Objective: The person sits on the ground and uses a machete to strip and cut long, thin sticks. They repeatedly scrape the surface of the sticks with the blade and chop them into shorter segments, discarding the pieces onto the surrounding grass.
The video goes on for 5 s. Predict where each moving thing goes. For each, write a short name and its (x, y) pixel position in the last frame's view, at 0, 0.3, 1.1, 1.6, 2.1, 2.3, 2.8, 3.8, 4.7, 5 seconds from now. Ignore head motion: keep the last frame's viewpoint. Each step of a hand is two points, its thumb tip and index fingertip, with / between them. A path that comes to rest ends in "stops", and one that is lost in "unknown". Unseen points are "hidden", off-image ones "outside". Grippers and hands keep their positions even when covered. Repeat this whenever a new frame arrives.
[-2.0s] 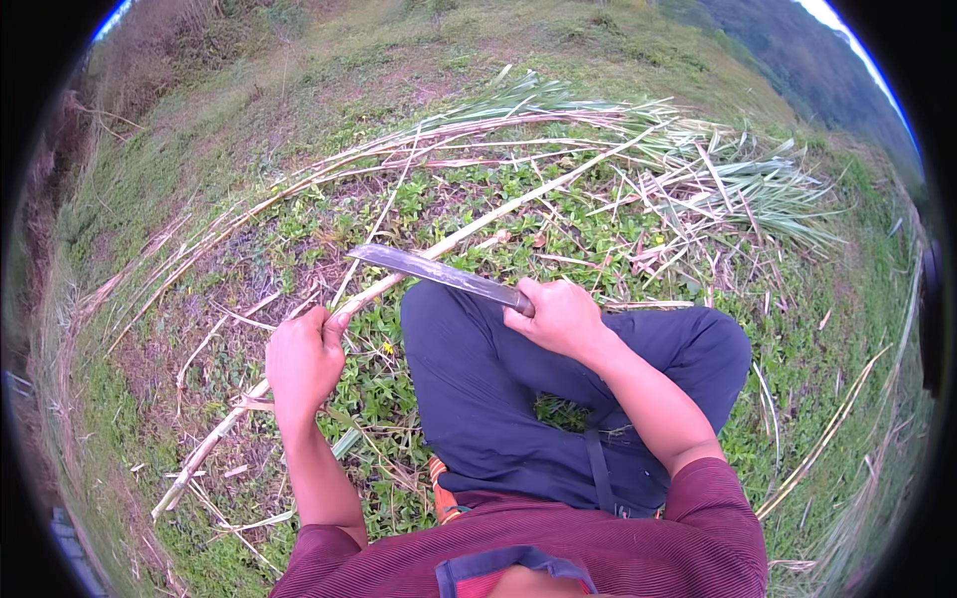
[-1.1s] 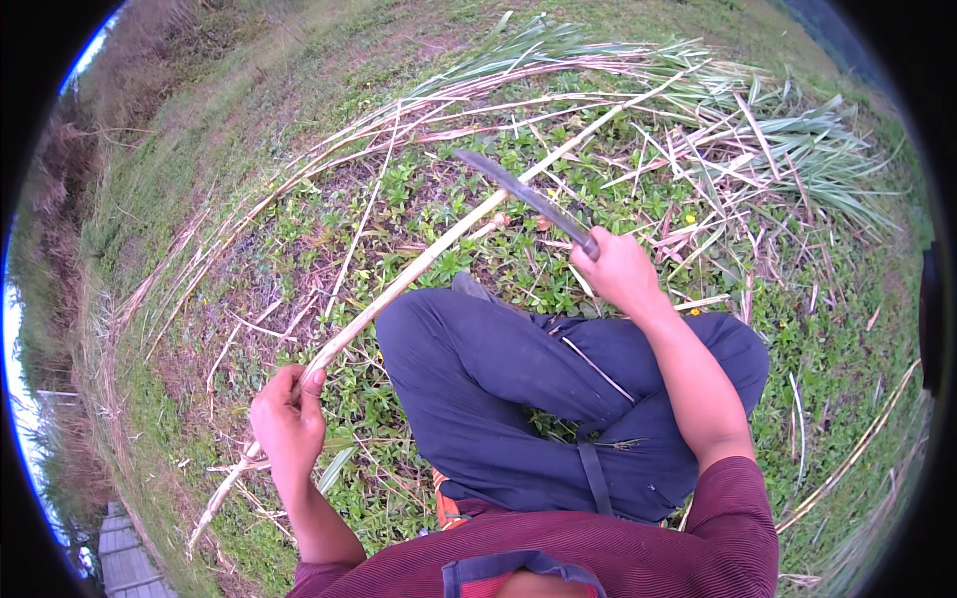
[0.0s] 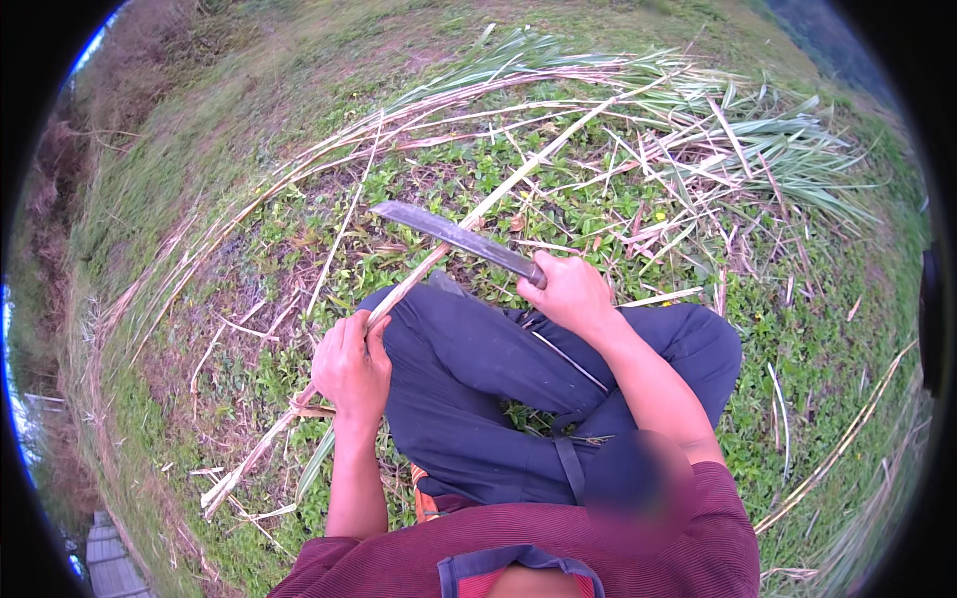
machete with orange handle: (481, 247) (466, 243) (493, 221) (518, 207) (563, 192) (535, 204) (456, 270) (511, 215) (480, 245) (421, 323)
long pale green cane stalk: (431, 260) (486, 220) (532, 230) (522, 233) (494, 285) (476, 297) (438, 264) (435, 262) (442, 274) (425, 279)
left hand: (378, 321)/(365, 320) (402, 339)/(378, 330) (416, 389)/(364, 356) (360, 427)/(341, 413) (355, 464)/(313, 446) (383, 462)/(328, 426) (370, 344)/(344, 364) (335, 382)/(308, 410) (395, 358)/(361, 364) (365, 358)/(346, 378)
right hand: (525, 281)/(541, 275) (477, 281)/(511, 303) (482, 274)/(489, 285) (500, 254)/(509, 268) (536, 234)/(543, 243) (513, 247)/(521, 254) (502, 303)/(524, 292) (552, 255)/(568, 254) (514, 292)/(529, 294) (479, 346)/(494, 329)

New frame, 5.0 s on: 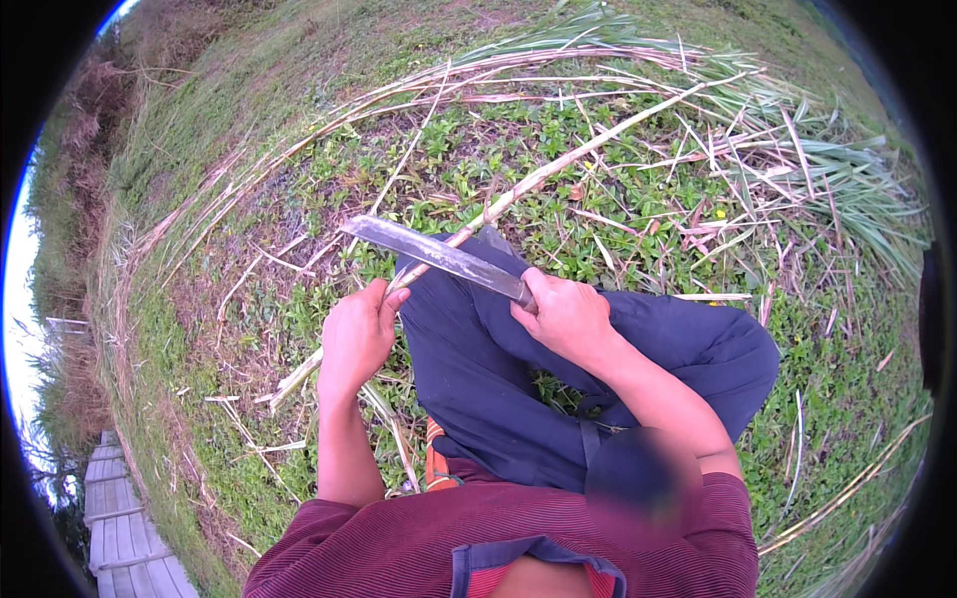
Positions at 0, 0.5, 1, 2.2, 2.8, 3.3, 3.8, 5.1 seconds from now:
machete with orange handle: (467, 268) (572, 181) (483, 249) (604, 170) (509, 231) (472, 258) (511, 236) (596, 174)
long pale green cane stalk: (478, 223) (486, 212) (496, 205) (507, 195) (501, 203) (495, 212) (509, 203) (522, 214)
left hand: (403, 293)/(379, 311) (388, 295)/(368, 316) (404, 274)/(393, 291) (384, 292)/(379, 291) (388, 287)/(371, 296) (404, 276)/(383, 292) (396, 278)/(380, 299) (435, 263)/(428, 293)
right hand: (521, 302)/(540, 287) (595, 235)/(613, 239) (530, 292)/(552, 277) (612, 228)/(626, 234) (566, 262)/(582, 255) (530, 288)/(549, 275) (565, 265)/(585, 256) (601, 231)/(615, 236)

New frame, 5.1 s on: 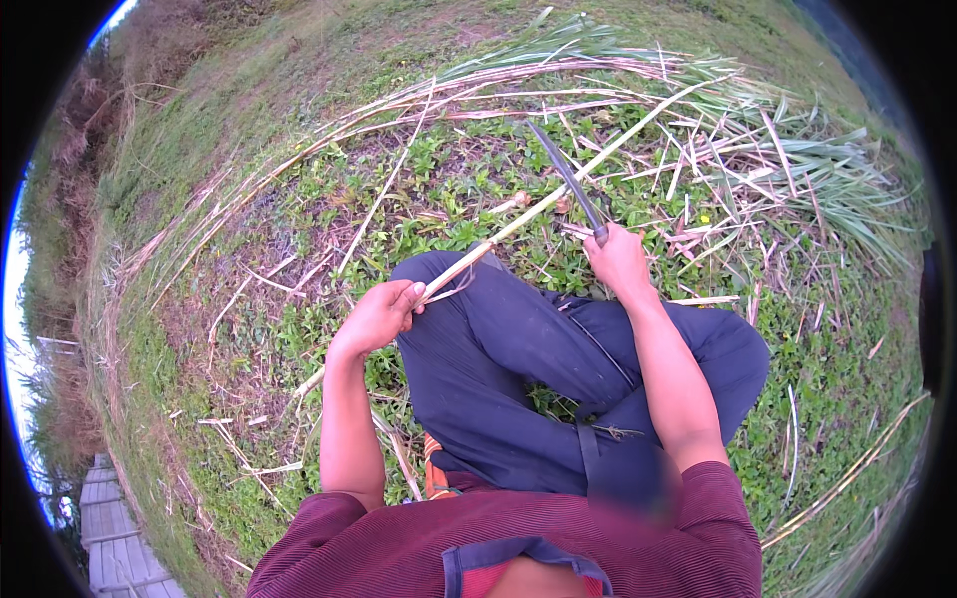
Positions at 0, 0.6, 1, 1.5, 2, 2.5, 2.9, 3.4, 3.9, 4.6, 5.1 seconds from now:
machete with orange handle: (576, 188) (538, 202) (568, 182) (508, 220) (615, 171) (587, 178) (581, 179) (511, 219) (496, 238) (562, 185) (550, 179)
long pale green cane stalk: (505, 232) (569, 216) (558, 224) (534, 189) (515, 190) (528, 184) (524, 189) (523, 187) (529, 204) (537, 195) (574, 228)
left hand: (423, 285)/(418, 314) (476, 305)/(451, 318) (439, 343)/(417, 355) (443, 261)/(421, 281) (411, 270)/(397, 291) (423, 262)/(415, 296) (428, 281)/(416, 285) (418, 277)/(409, 290) (418, 279)/(420, 307) (413, 294)/(413, 315) (448, 389)/(436, 386)
right hand: (583, 243)/(597, 248) (528, 252)/(534, 267) (551, 230)/(557, 251) (554, 263)/(574, 262) (605, 225)/(619, 232) (591, 236)/(605, 241) (585, 235)/(598, 241) (560, 261)/(577, 258) (548, 275)/(564, 265) (577, 235)/(588, 241) (580, 232)/(604, 192)

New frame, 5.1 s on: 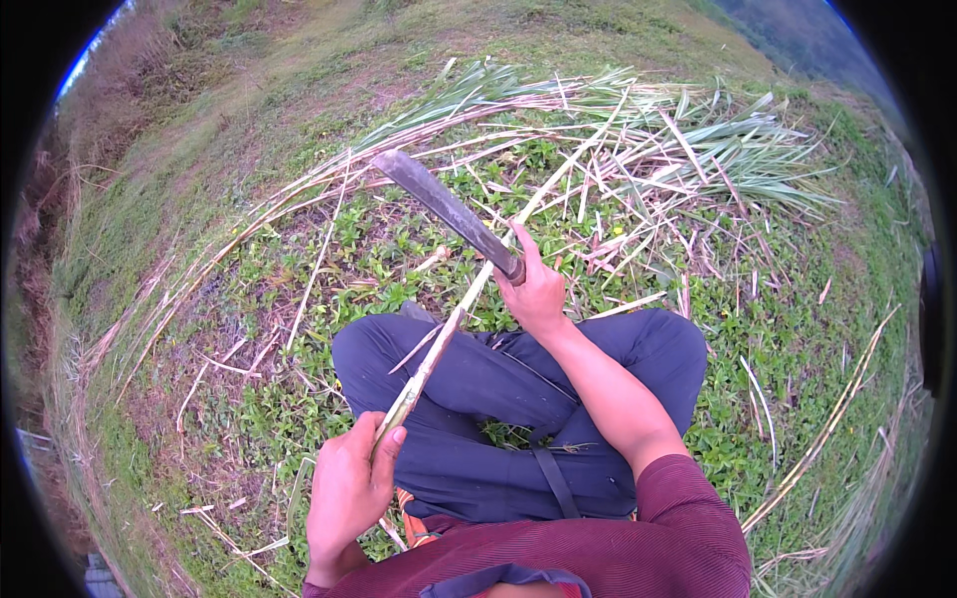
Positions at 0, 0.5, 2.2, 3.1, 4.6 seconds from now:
machete with orange handle: (467, 224) outside hidden (562, 218) (430, 274)
long pale green cane stalk: (490, 266) (546, 92) (247, 351) (341, 403) (392, 288)
left hand: (400, 431)/(389, 430) (345, 357)/(357, 338) (233, 341)/(223, 348) (409, 390)/(370, 357) (365, 321)/(363, 345)
right hand: (503, 269)/(517, 226) (576, 74)/(602, 68) (893, 213)/(866, 214) (525, 226)/(524, 244) (498, 271)/(513, 272)

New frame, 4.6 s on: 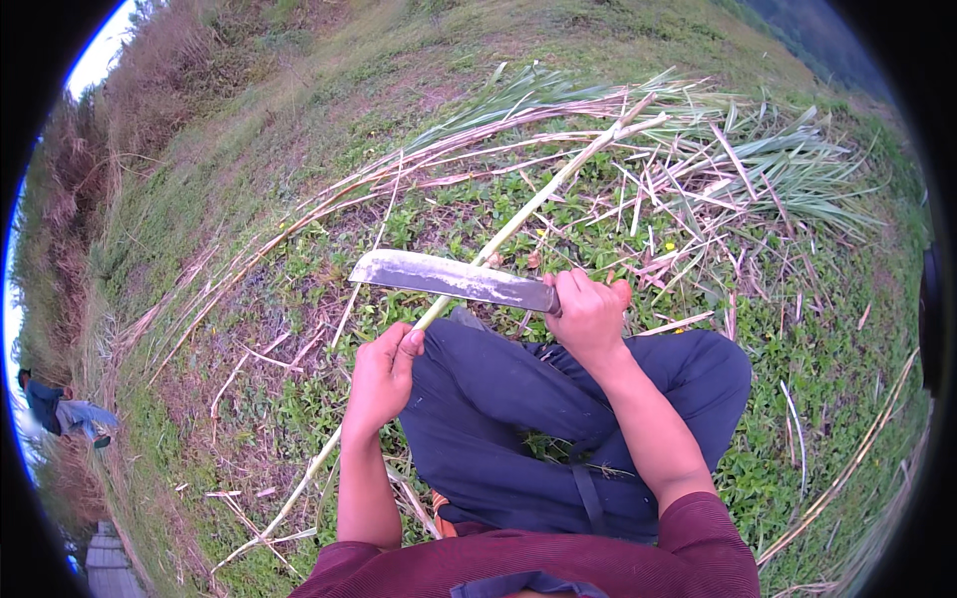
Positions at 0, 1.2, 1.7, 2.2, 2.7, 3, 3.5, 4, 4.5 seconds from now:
machete with orange handle: (486, 284) (498, 262) (509, 242) (581, 196) (635, 176) (486, 292) (624, 174) (601, 191) (581, 197)
long pale green cane stalk: (449, 296) (448, 300) (440, 303) (448, 307) (452, 296) (446, 314) (459, 316) (455, 306) (462, 299)
left hand: (419, 328)/(416, 351) (415, 352)/(410, 362) (413, 351)/(401, 340) (422, 351)/(408, 337) (412, 356)/(400, 346) (410, 363)/(402, 362) (418, 369)/(409, 369) (401, 367)/(399, 376) (397, 356)/(399, 387)
right hand: (554, 285)/(569, 287) (559, 277)/(574, 280) (572, 277)/(587, 273) (615, 251)/(631, 253) (638, 242)/(647, 253) (547, 288)/(566, 297) (632, 243)/(645, 250) (617, 255)/(633, 263) (612, 256)/(625, 266)

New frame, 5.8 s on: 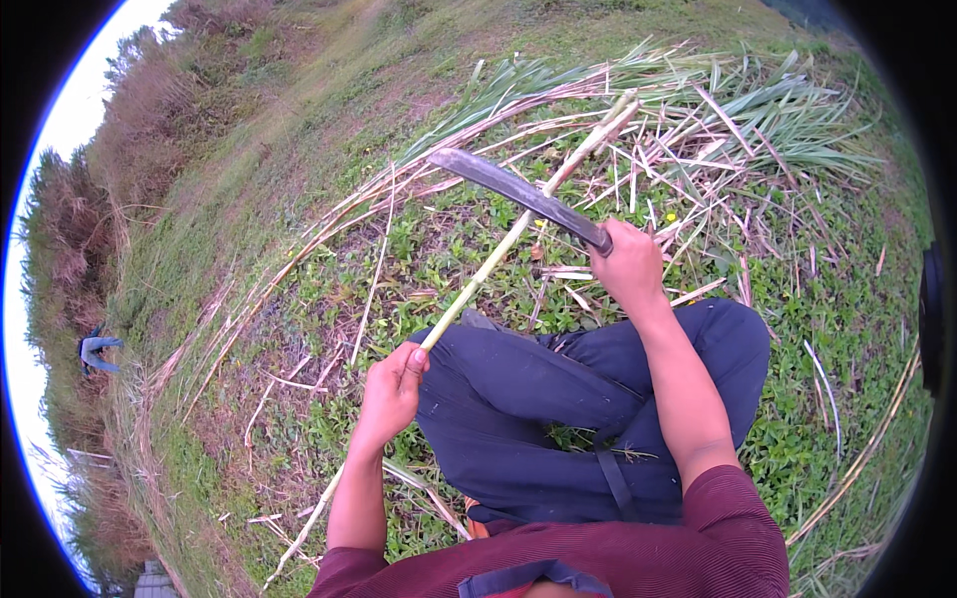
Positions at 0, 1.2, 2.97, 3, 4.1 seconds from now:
machete with orange handle: (538, 202) (593, 161) (637, 150) (650, 142) (672, 270)
long pale green cane stalk: (453, 309) (451, 307) (474, 315) (475, 314) (345, 367)
left hand: (423, 348)/(421, 373) (412, 346)/(421, 371) (426, 364)/(429, 376) (430, 365)/(432, 378) (393, 311)/(385, 300)
right hand: (592, 240)/(604, 237) (614, 227)/(624, 227) (643, 213)/(654, 220) (655, 203)/(666, 214) (640, 229)/(655, 231)

